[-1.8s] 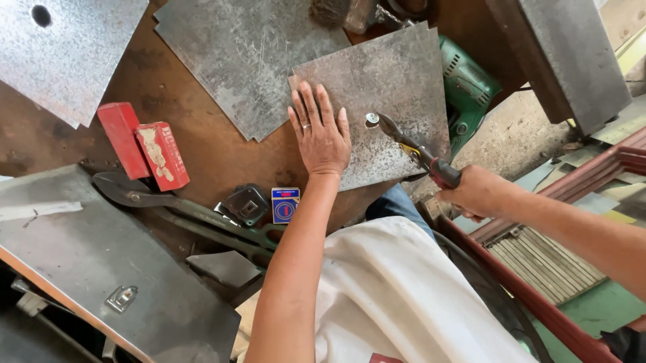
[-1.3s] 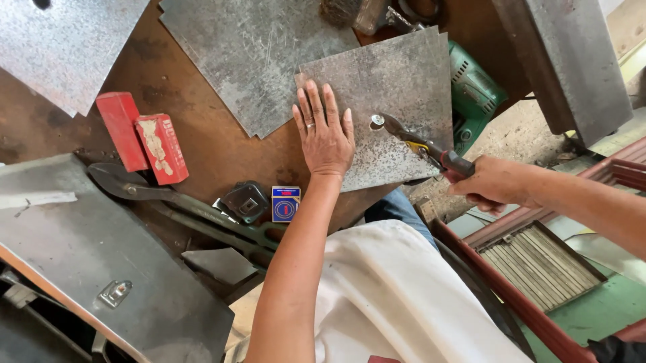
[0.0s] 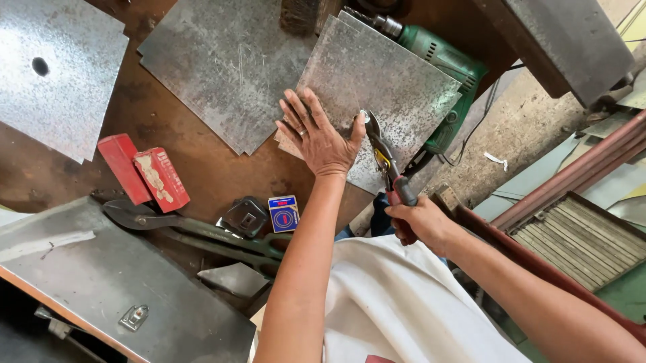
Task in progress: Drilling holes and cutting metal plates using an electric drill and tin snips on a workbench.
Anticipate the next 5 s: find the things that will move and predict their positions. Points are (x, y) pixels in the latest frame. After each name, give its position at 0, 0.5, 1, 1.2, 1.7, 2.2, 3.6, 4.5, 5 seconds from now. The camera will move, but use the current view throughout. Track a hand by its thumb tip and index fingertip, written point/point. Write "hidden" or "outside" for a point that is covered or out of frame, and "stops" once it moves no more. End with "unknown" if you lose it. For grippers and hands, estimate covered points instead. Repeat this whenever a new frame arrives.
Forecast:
red-handled tin snips: (387, 166) (405, 157) (419, 144) (417, 151) (384, 165) (392, 163) (424, 128) (387, 165) (393, 162)
left hand: (362, 114)/(303, 89) (358, 114)/(304, 89) (358, 111)/(305, 87) (358, 111)/(306, 86) (359, 110)/(301, 89) (359, 113)/(302, 91) (354, 110)/(302, 88) (352, 113)/(318, 84) (353, 111)/(317, 83)
right hand: (389, 209)/(397, 217) (424, 200)/(439, 211) (441, 189)/(460, 193) (433, 190)/(446, 196) (389, 210)/(388, 213) (399, 204)/(406, 212) (467, 162)/(481, 163) (399, 204)/(395, 211) (400, 202)/(415, 218)

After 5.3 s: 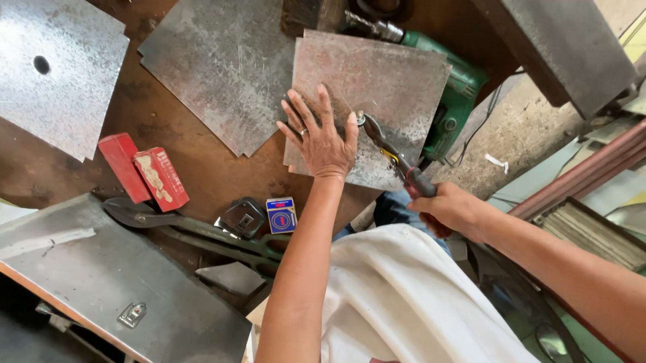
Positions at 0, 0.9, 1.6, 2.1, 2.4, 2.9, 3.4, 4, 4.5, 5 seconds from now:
square metal plate with round hole: (365, 109) (365, 108) (353, 97) (357, 101) (356, 106) (357, 102) (357, 104) (358, 102) (363, 94) (363, 92)
red-handled tin snips: (399, 164) (406, 150) (374, 165) (389, 166) (394, 164) (410, 150) (411, 145) (435, 152) (483, 123) (474, 131)
left hand: (355, 112)/(320, 83) (352, 112)/(321, 85) (347, 109)/(306, 89) (345, 112)/(309, 92) (345, 112)/(308, 92) (344, 112)/(308, 92) (346, 112)/(310, 90) (331, 120)/(309, 97) (421, 151)/(369, 109) (416, 147)/(365, 108)
right hand: (410, 203)/(424, 215) (425, 184)/(437, 191) (377, 206)/(382, 210) (389, 202)/(391, 211) (396, 200)/(412, 213) (426, 187)/(433, 193) (427, 178)/(444, 184) (474, 187)/(499, 195) (498, 158)/(489, 162) (486, 164)/(481, 175)

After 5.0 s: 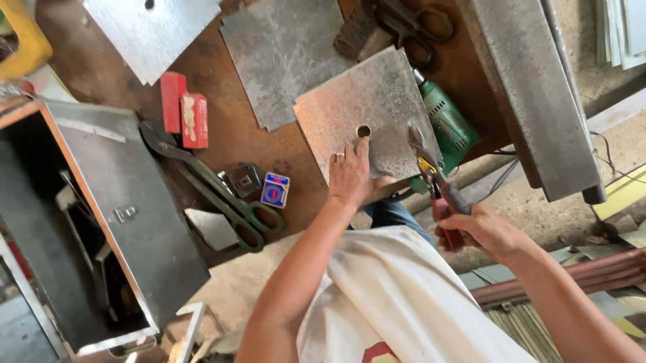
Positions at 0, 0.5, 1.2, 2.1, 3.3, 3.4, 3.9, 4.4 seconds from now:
square metal plate with round hole: (365, 121) (333, 98) (247, 64) (497, 74) (523, 100) (520, 93) (518, 95) (523, 91)
red-handled tin snips: (432, 176) (461, 177) (329, 155) (318, 155) stops
steel-handled ball-peen hammer: hidden hidden hidden outside (574, 101) (546, 96) (540, 102) (559, 109)
left hand: (393, 184)/(362, 134) (369, 142)/(332, 116) (258, 50)/(246, 78) (516, 78)/(498, 87) (501, 79)/(466, 66) (498, 80)/(462, 67) stops
right hand: (445, 219)/(440, 228) (455, 226)/(449, 221) (333, 186)/(356, 159) outside (556, 127)/(570, 107) (536, 119)/(542, 104) (530, 124)/(535, 110) (550, 133)/(551, 120)

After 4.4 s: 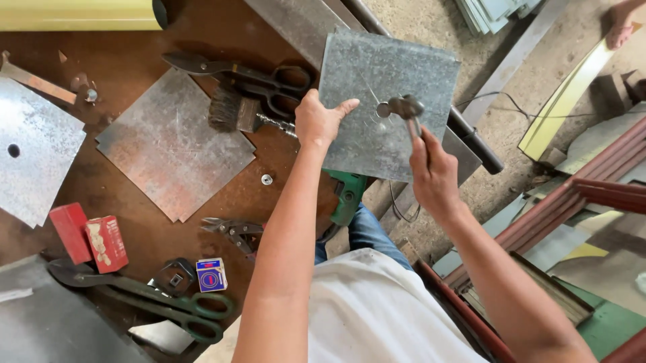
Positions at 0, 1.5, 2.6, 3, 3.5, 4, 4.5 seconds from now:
square metal plate with round hole: (387, 106) (187, 110) (24, 179) stops
square metal plate with scribed marks: (177, 144) (177, 144) (161, 151) (158, 155) outside outside (2, 337)
steel-handled ball-peen hammer: (411, 122) (376, 93) (182, 178) (192, 175) (211, 213) (130, 191) (130, 191)
small curled metal scrap: (266, 178) (266, 178) (266, 178) (266, 178) (256, 182) (278, 168) (116, 110)
left hand: (360, 104)/(326, 104) (133, 151)/(155, 161) (163, 187)/(142, 201) (150, 181)/(169, 185) outside outside (48, 339)/(74, 360)
right hand: (418, 142)/(417, 126) (399, 95)/(396, 99) (223, 175)/(224, 163) (239, 173)/(244, 159) (243, 209)/(239, 197) (276, 178)/(279, 171) (242, 208)/(253, 175)

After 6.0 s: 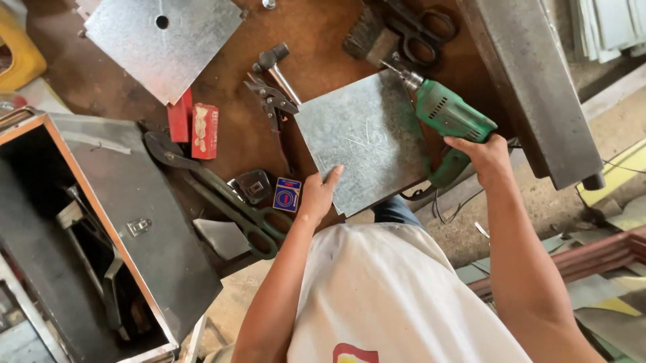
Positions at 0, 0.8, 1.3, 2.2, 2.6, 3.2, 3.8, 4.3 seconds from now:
square metal plate with scribed marks: (363, 141) (392, 138) (394, 145) (397, 144) (395, 140) (396, 143) (379, 164) (374, 190)
red-handled tin snips: (276, 103) (276, 103) (273, 103) (236, 85) (236, 85) (236, 85) (236, 85) hidden
green electric drill: (454, 115) (499, 136) (486, 156) (484, 168) (463, 170) (448, 165) (428, 166) (427, 174)
left hand: (339, 167)/(335, 175) (361, 161)/(360, 168) (292, 109)/(277, 116) (378, 189)/(366, 180) (413, 198)/(396, 200) (355, 181)/(349, 179) (380, 208)/(385, 207) (381, 211)/(379, 205)
right hand: (449, 138)/(462, 126) (509, 172)/(536, 169) (499, 192)/(524, 188) (496, 202)/(529, 196) (475, 200)/(514, 187) (447, 201)/(470, 134) (442, 190)/(439, 147) (445, 194)/(434, 154)

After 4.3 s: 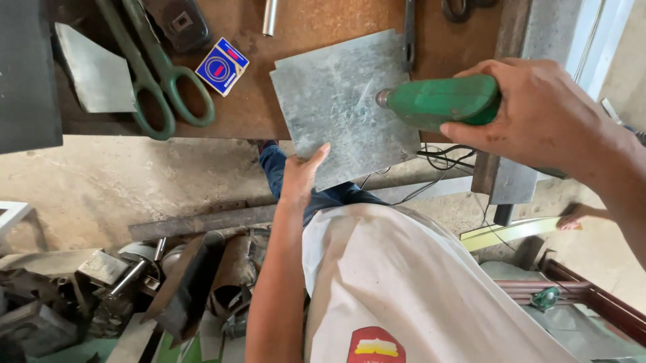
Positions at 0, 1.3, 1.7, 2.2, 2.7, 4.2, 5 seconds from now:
green electric drill: (442, 102) (423, 122) (420, 121) (421, 134) (421, 133) (425, 139) (428, 119)
left hand: (327, 147)/(324, 144) (338, 140)/(334, 133) (340, 140)/(337, 134) (343, 141)/(341, 136) (345, 144)/(345, 145) (346, 144)/(346, 147) (333, 143)/(334, 140)
right hand: (449, 134)/(467, 83) (432, 152)/(440, 104) (430, 152)/(436, 104) (433, 169)/(428, 115) (435, 165)/(431, 109) (444, 166)/(431, 112) (436, 147)/(446, 105)

